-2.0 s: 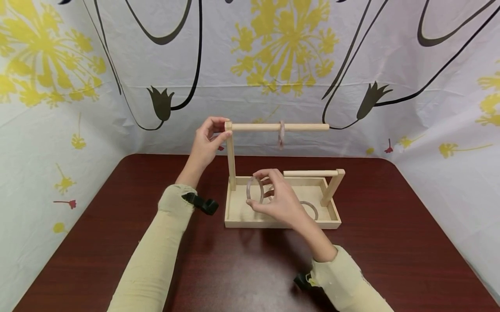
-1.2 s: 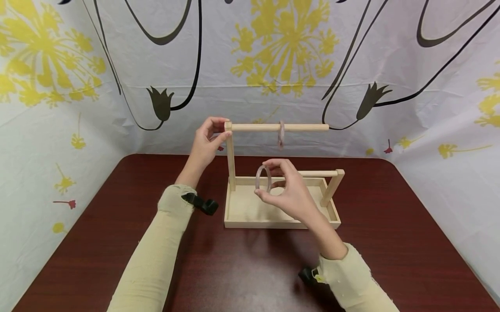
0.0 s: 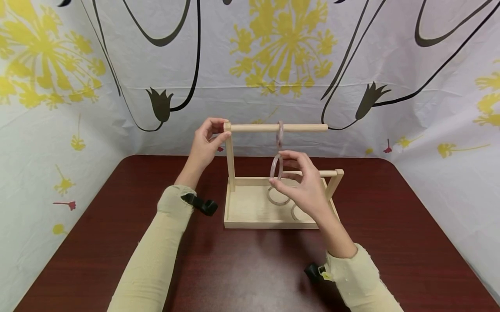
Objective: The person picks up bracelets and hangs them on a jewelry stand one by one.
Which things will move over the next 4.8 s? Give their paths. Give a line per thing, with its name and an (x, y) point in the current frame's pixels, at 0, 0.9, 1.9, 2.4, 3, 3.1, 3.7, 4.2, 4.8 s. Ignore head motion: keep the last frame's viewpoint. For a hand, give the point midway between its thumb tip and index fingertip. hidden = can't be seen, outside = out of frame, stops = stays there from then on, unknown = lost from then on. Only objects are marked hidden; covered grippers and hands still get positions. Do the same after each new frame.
translucent pale pink bangle: (277, 169) (291, 161) (306, 149) (313, 143) (317, 140) (317, 140) (320, 137) (322, 135) (319, 131)
right hand: (279, 167) (295, 156) (311, 145) (318, 139) (321, 135) (322, 134) (324, 132) stops

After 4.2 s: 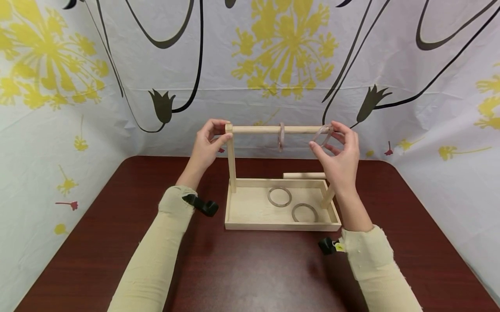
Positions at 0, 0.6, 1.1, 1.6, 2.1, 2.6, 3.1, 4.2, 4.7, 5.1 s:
translucent pale pink bangle: (323, 137) (320, 134) (318, 131) (316, 131) (311, 132) (307, 135) (305, 136) stops
right hand: (325, 132) (324, 130) (323, 127) (319, 126) (322, 127) (324, 129) (322, 131) (327, 133) (328, 136) (330, 142)

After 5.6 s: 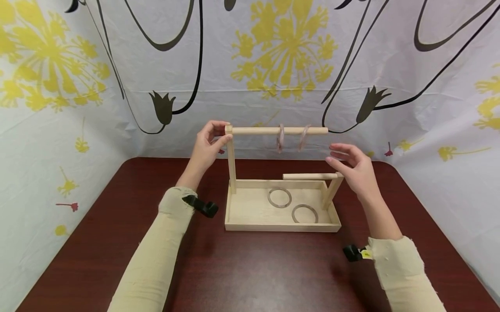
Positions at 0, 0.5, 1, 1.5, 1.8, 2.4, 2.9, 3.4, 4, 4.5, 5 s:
left hand: (235, 130) (235, 130) (235, 130) (235, 130) (234, 130) (236, 129) (235, 131) (236, 138) (239, 151) (246, 162) (253, 170)
right hand: (334, 152) (336, 160) (339, 168) (339, 175) (338, 179) stops

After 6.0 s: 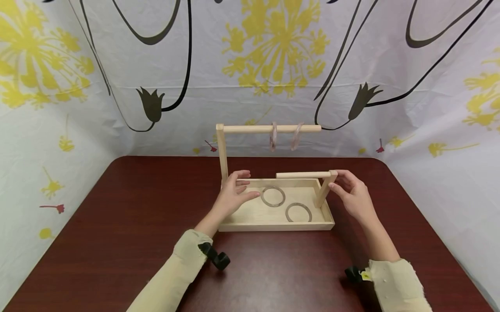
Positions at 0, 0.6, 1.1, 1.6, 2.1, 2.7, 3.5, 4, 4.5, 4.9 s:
translucent grayish-pink bangle: (273, 196) (273, 196) (273, 196) (273, 196) (270, 197) (265, 192) (261, 184) (261, 181) (265, 178) (270, 178)
left hand: (259, 182) (271, 192) (275, 198) (276, 197) (273, 197) (267, 192) (261, 185) (260, 182) (263, 180) (267, 180)

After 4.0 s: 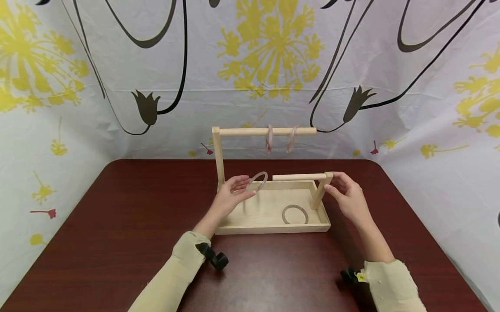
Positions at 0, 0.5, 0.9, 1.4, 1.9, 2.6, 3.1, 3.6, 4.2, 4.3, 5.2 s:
translucent grayish-pink bangle: (257, 183) (262, 180) (266, 180) (273, 180) (282, 181) (292, 183) (301, 183) stops
left hand: (256, 185) (259, 182) (264, 182) (270, 182) (279, 182) (290, 185) (290, 186) (292, 188) (291, 193) (291, 194) (295, 207)

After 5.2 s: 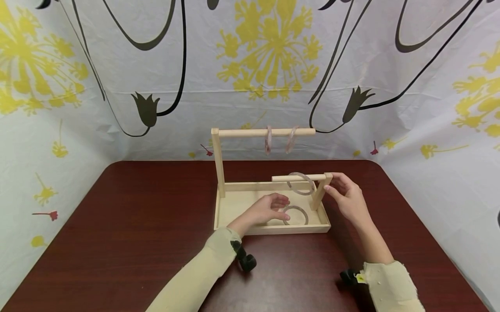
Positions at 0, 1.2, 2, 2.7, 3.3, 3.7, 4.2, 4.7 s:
translucent grayish-pink bangle: (295, 217) (293, 217) (276, 212) (267, 198) (260, 191) (260, 187) (261, 182) (269, 182)
left hand: (294, 208) (294, 214) (278, 209) (266, 197) (258, 191) (254, 188) (257, 184) (265, 186)

